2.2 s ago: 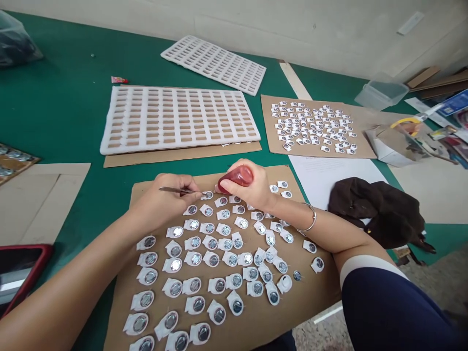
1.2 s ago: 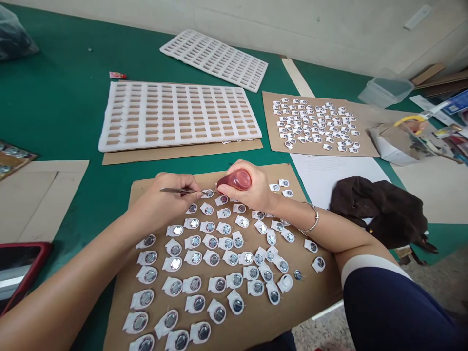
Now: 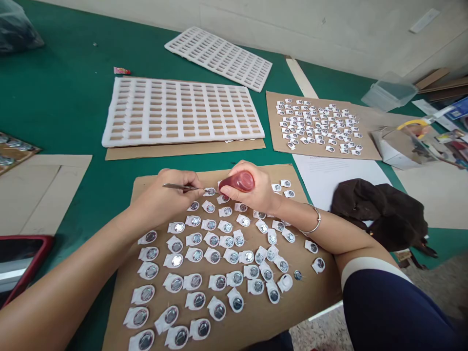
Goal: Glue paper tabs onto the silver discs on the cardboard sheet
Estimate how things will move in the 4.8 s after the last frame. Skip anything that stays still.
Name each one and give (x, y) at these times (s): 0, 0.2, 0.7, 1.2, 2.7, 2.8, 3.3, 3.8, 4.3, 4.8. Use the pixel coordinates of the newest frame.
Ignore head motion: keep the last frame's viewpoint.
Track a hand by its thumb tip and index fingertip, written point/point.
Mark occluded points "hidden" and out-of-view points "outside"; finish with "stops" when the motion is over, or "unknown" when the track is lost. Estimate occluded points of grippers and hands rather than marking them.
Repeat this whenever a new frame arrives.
red squeeze glue bottle: (240, 181) (243, 178) (240, 178) (240, 179) (254, 153) (256, 151) (268, 143) (260, 149) (259, 151) (239, 159)
metal tweezers: (183, 187) (183, 187) (182, 188) (183, 187) hidden (174, 176) (197, 180) (183, 192) (186, 193) (205, 202)
right hand: (221, 192)/(230, 180) (225, 185)/(235, 176) (223, 185)/(234, 177) (222, 187)/(232, 178) (256, 138)/(249, 146) (263, 133)/(252, 142) (276, 123)/(265, 134) (259, 135)/(259, 140) (258, 137)/(257, 141) (220, 165)/(234, 158)

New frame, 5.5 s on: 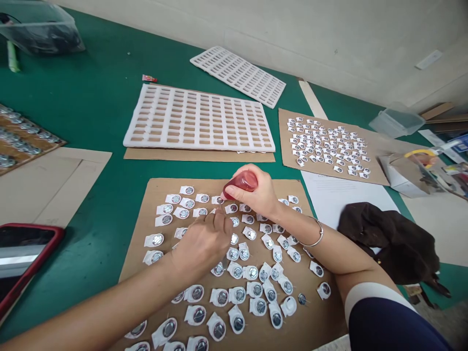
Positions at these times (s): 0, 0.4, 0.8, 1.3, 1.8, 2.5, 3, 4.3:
red squeeze glue bottle: (242, 182) (242, 183) (258, 167) (341, 178) (362, 208) (371, 215) (381, 219) (385, 216)
metal tweezers: (217, 209) (218, 209) (218, 210) (168, 162) (206, 180) (215, 184) (224, 185) (224, 173)
left hand: (212, 226)/(221, 222) (213, 225)/(221, 222) (213, 223)/(221, 224) (183, 164)/(179, 184) (211, 201)/(201, 195) (213, 202)/(200, 196) (231, 202)/(216, 196) (231, 187)/(211, 187)
right hand: (225, 192)/(236, 178) (225, 191)/(235, 179) (247, 164)/(255, 160) (358, 163)/(342, 168) (383, 198)/(374, 206) (392, 206)/(383, 212) (403, 210)/(390, 214) (411, 206)/(395, 213)

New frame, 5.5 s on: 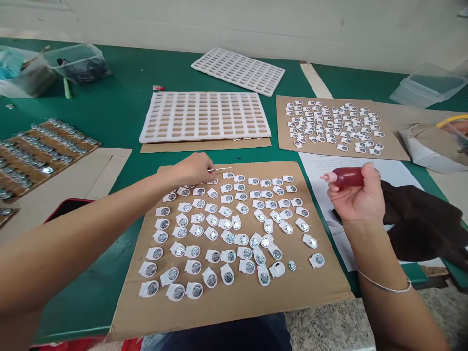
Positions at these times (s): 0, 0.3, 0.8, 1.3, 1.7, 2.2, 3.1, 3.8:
red squeeze glue bottle: (349, 177) (348, 177) (350, 178) (350, 178) (353, 178) (355, 178) (358, 177) (367, 177)
left hand: (215, 182)/(210, 180) (214, 180)/(210, 177) (215, 181)/(209, 179) (215, 182)/(209, 179) (215, 182)/(210, 180) (207, 178)/(216, 167) (206, 185)/(218, 164) (219, 184)/(212, 180)
right hand: (367, 162)/(357, 166) (366, 161)/(352, 166) (368, 162)/(353, 166) (371, 162)/(355, 168) (373, 163)/(362, 166) (377, 162)/(366, 169) (381, 162)/(366, 167) (390, 162)/(382, 169)

